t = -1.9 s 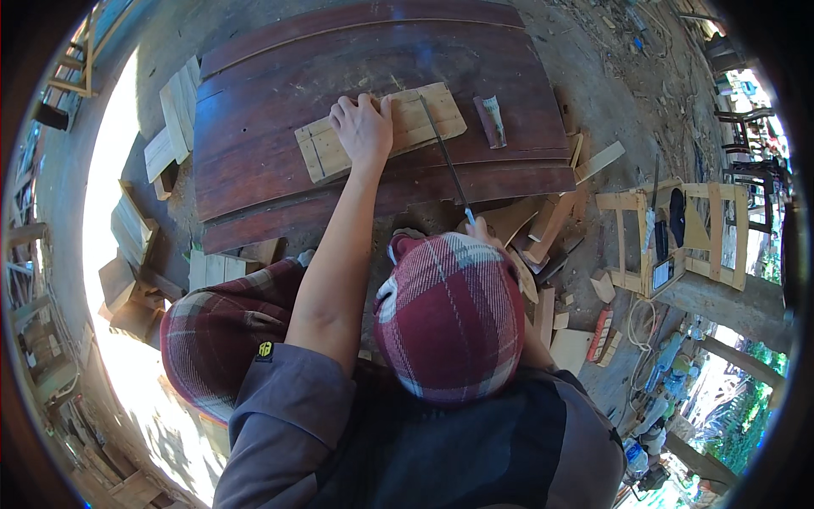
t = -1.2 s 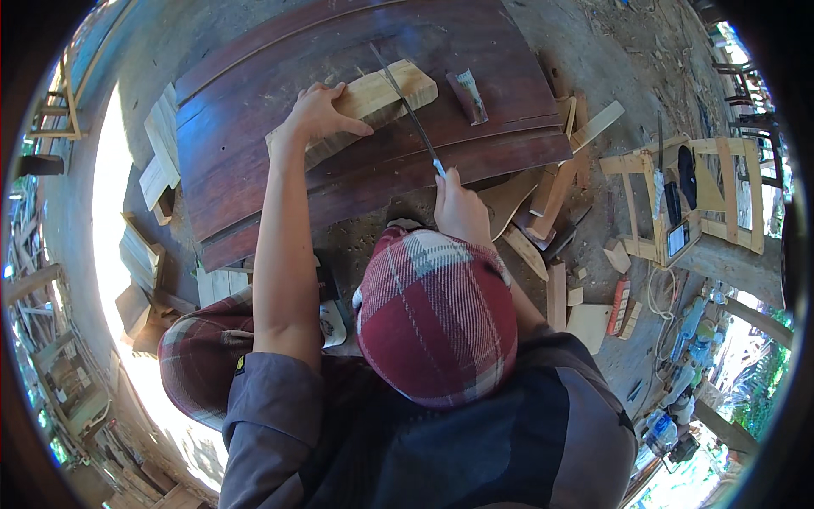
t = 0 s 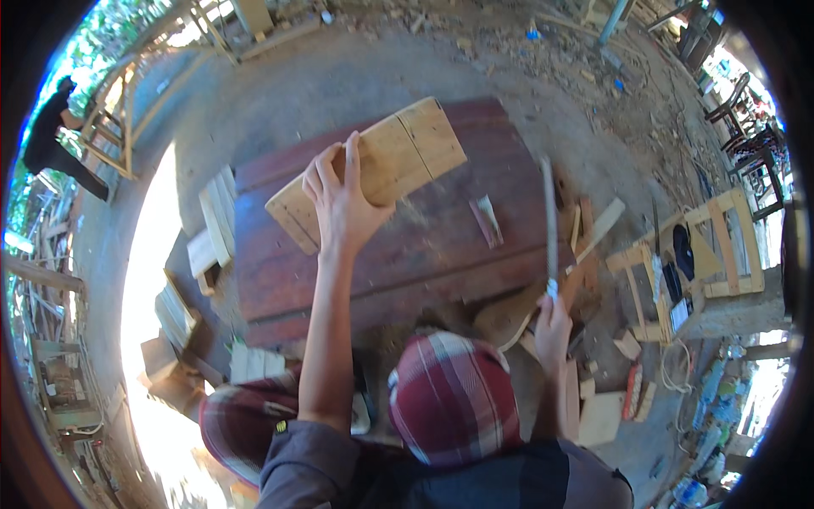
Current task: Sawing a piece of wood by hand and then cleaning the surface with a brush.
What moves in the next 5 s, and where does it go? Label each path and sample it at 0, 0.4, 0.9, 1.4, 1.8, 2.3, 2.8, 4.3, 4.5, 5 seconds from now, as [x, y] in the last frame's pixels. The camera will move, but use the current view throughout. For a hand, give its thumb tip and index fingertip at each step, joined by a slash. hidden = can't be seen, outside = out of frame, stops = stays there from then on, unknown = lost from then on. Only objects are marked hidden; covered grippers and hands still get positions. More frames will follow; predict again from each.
curved light wooden block: [366, 172] [343, 134] [345, 154] [353, 212] [355, 188] [304, 171] [293, 173] [331, 158] [336, 136] [328, 156]
hacksaw blade with taped handle: [551, 223] [532, 226] [525, 226] [544, 260] [515, 230] stops
paintbrush with orange handle: hidden hidden hidden hidden hidden hidden hidden [538, 297] [575, 325] [563, 123]
long lute-shaped wooden piece: [553, 280] [553, 280] [553, 280] [553, 280] [553, 280] [553, 280] [558, 284] [589, 289] stops
left hand: [386, 200]/[361, 139] [357, 178]/[324, 109] [359, 194]/[307, 126] [301, 181]/[336, 173] [371, 172]/[345, 162] [305, 188]/[290, 124] [312, 195]/[277, 128] [350, 185]/[310, 116] [360, 175]/[303, 110] [371, 167]/[309, 110]
right hand: [547, 300]/[543, 299] [540, 296]/[535, 301] [533, 298]/[531, 298] [538, 280]/[543, 269] [545, 272]/[551, 262] [561, 354]/[565, 353] [535, 304]/[568, 296] [532, 308]/[546, 300] [573, 333]/[579, 323] [556, 126]/[551, 120]

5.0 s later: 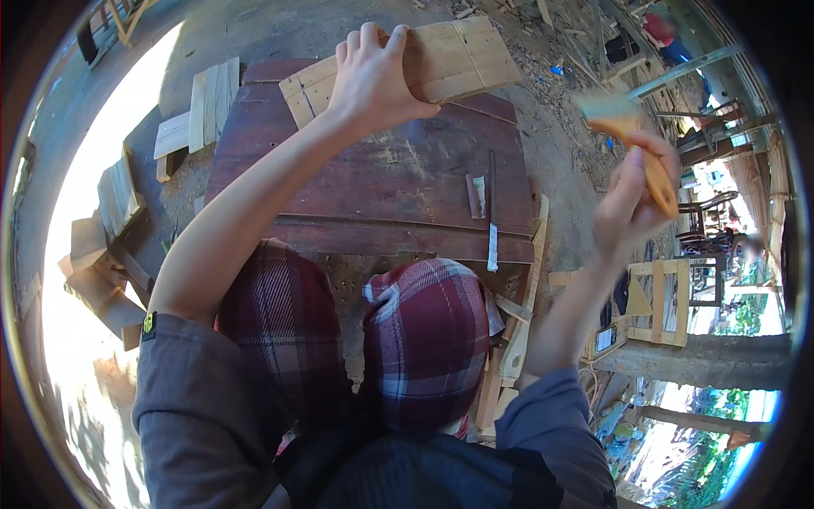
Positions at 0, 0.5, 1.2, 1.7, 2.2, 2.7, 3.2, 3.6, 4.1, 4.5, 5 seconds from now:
curved light wooden block: [401, 70] [383, 73] [379, 84] [399, 106] [396, 105] [405, 80] [403, 85] [407, 87] [391, 91] [371, 77] [366, 104]
paintbrush with orange handle: [630, 140] [505, 83] [474, 108] [558, 119] [547, 121] [535, 115] [531, 117] [523, 116] [533, 136] [547, 128] [516, 80]
left hand: [433, 99]/[410, 24] [411, 95]/[412, 21] [395, 105]/[403, 36] [418, 118]/[395, 79] [408, 120]/[393, 75] [422, 110]/[443, 40] [413, 105]/[463, 69] [401, 99]/[454, 87] [387, 105]/[438, 101] [368, 69]/[389, 54] [337, 50]/[390, 74]
right hand: [627, 139]/[621, 134] [555, 65]/[527, 85] [520, 98]/[505, 108] [568, 126]/[556, 121] [557, 125]/[547, 118] [548, 115]/[532, 110] [576, 123]/[552, 121] [598, 115]/[564, 121] [572, 125]/[550, 130] [595, 145]/[569, 138] [571, 111]/[536, 91]

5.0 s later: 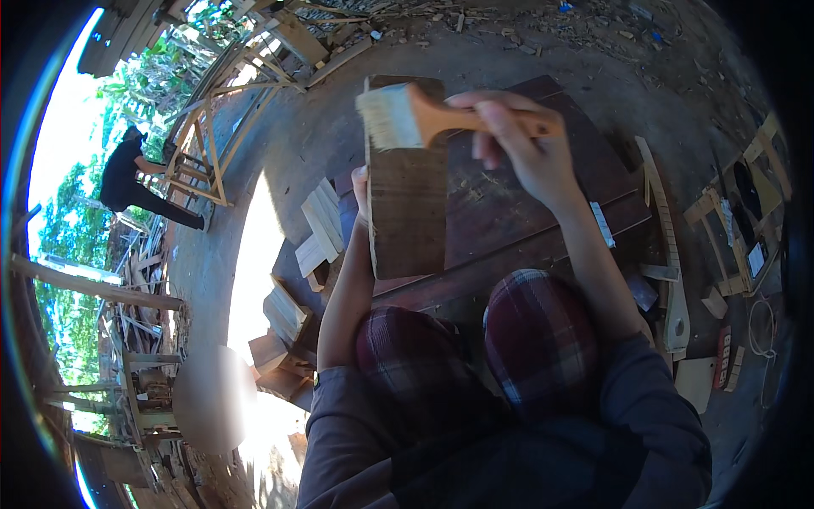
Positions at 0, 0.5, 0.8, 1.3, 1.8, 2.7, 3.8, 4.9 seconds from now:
curved light wooden block: [407, 185] [406, 156] [359, 153] [323, 161] [310, 215] [304, 193] [318, 184] [346, 219]
paintbrush with orange handle: [443, 118] [543, 110] [525, 144] [511, 148] [512, 143] [514, 128] [417, 198] [584, 99]
left hand: [359, 166]/[410, 152] [418, 183]/[378, 125] [381, 158]/[330, 105] [389, 155]/[307, 115] [381, 164]/[335, 129] [358, 169]/[292, 139] [335, 201]/[276, 178] [356, 241]/[317, 215]
right hand: [495, 100]/[470, 106] [556, 92]/[553, 100] [517, 123]/[529, 144] [504, 127]/[509, 130] [515, 123]/[514, 122] [498, 123]/[511, 128] [417, 186]/[418, 186] [571, 80]/[579, 90]

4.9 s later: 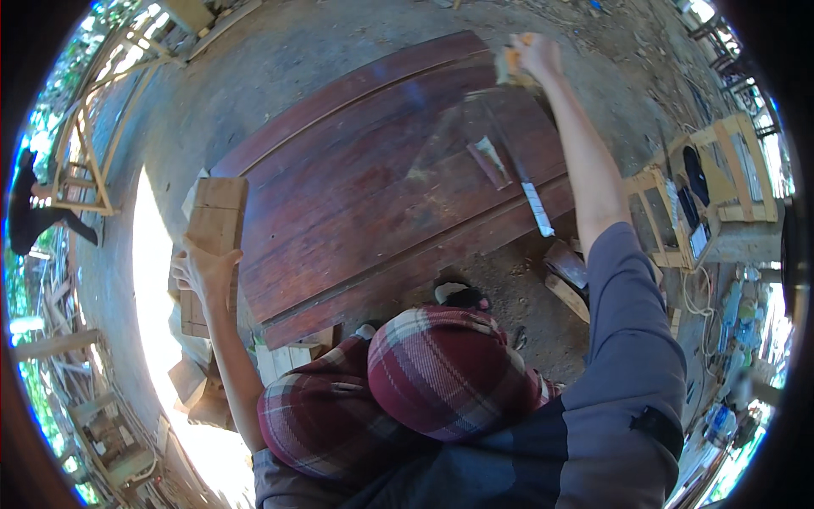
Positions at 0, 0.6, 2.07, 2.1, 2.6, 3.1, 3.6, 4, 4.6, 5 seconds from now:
curved light wooden block: [214, 255] [293, 235] [295, 241] stops
hacksaw blade with taped handle: [521, 173] [521, 173] [507, 160] [503, 160] [463, 137] [261, 188] [286, 167] [294, 166] [300, 169] [288, 191]
paintbrush with orange handle: [515, 60] [541, 63] [537, 207] [534, 205] [481, 197] [403, 189] [566, 102] [394, 171] [450, 104] [502, 86]
folded brown sandpaper: [490, 163] [490, 163] [475, 150] [473, 150] [446, 124] [249, 173] [280, 161] [286, 161] [290, 161] [278, 186]
left hand: [237, 259]/[186, 237] [306, 252]/[269, 210] [497, 158]/[472, 169] [498, 159]/[475, 167] [449, 122]/[454, 134] [273, 164]/[269, 185] [297, 165]/[298, 171] [301, 165]/[302, 170] [305, 168]/[306, 169] [290, 187]/[295, 191]
right hand: [502, 37]/[509, 49] [531, 44]/[535, 57] [528, 204]/[538, 201] [527, 204]/[537, 204] [465, 194]/[469, 184] [423, 140]/[411, 170] [549, 76]/[551, 93] [402, 125]/[401, 148] [448, 76]/[452, 94] [527, 52]/[516, 72]

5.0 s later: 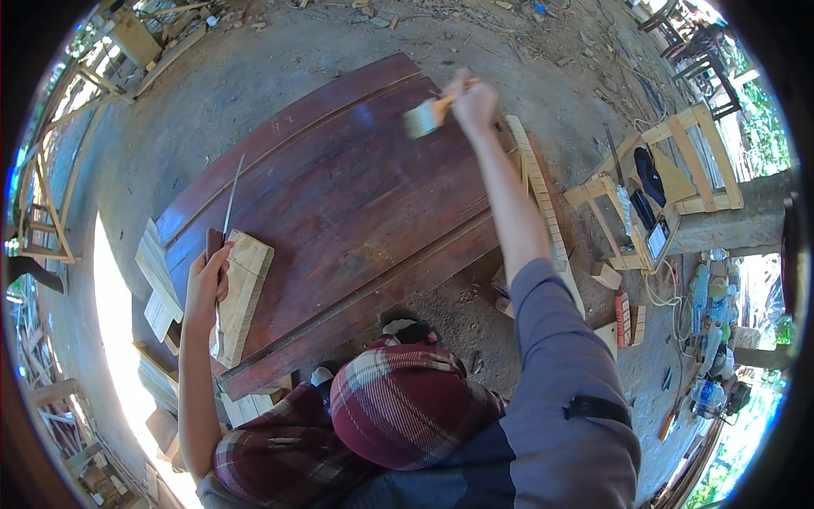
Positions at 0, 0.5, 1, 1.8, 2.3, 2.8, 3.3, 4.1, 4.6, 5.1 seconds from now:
hacksaw blade with taped handle: [223, 252] [224, 266] [229, 259] [235, 253] [225, 255] [237, 241] [297, 267] [305, 263] stops
paintbrush with orange handle: [439, 108] [387, 166] [454, 183] [510, 179] [406, 278] [342, 308] [440, 254] [301, 303] [262, 336] [281, 323]
folded brown sandpaper: [214, 246] [216, 258] [222, 252] [229, 241] [215, 242] [213, 237] [290, 269] [279, 297] stops
left hand: [225, 246]/[232, 247] [223, 260]/[233, 262] [227, 258]/[237, 257] [241, 245]/[250, 243] [229, 243]/[238, 240] [236, 224]/[247, 228] [303, 270]/[295, 263] [223, 299]/[210, 283] [249, 411]/[242, 408] [241, 402]/[234, 398]
right hand: [465, 70]/[454, 92] [417, 92]/[407, 138] [441, 153]/[446, 179] [501, 162]/[505, 189] [436, 231]/[442, 259] [335, 276]/[356, 307] [468, 223]/[464, 239] [291, 291]/[306, 296] [260, 320]/[271, 324] [277, 307]/[287, 313]

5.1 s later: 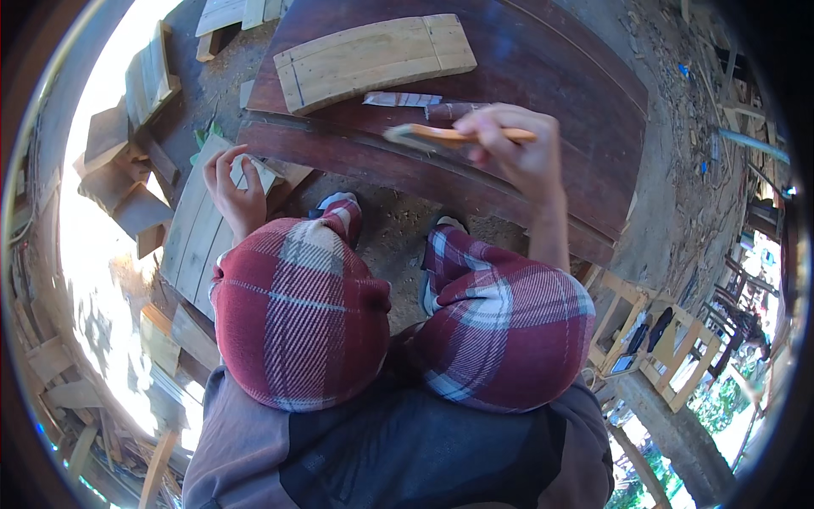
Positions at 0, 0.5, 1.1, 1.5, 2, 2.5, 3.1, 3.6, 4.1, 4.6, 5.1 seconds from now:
paintbrush with orange handle: [452, 136] [442, 131] [436, 157] [410, 127] [354, 117] [313, 113] [231, 119] [222, 89] [206, 86] [247, 47] [261, 29]
left hand: [243, 161]/[241, 150] [238, 155]/[237, 144] [235, 173]/[232, 164] [219, 182]/[217, 172] [206, 189]/[205, 181] [209, 190]/[208, 181] [208, 189]/[207, 179] [203, 190]/[202, 181] [200, 199]/[200, 190] [195, 205]/[196, 197] [201, 199]/[200, 189]
right hand: [477, 122]/[467, 135] [464, 104]/[450, 124] [438, 128]/[439, 151] [396, 93]/[403, 120] [316, 91]/[345, 107] [292, 100]/[317, 108] [232, 140]/[245, 132] [196, 99]/[228, 90] [190, 113]/[223, 99] [228, 51]/[259, 50] [249, 18]/[269, 32]

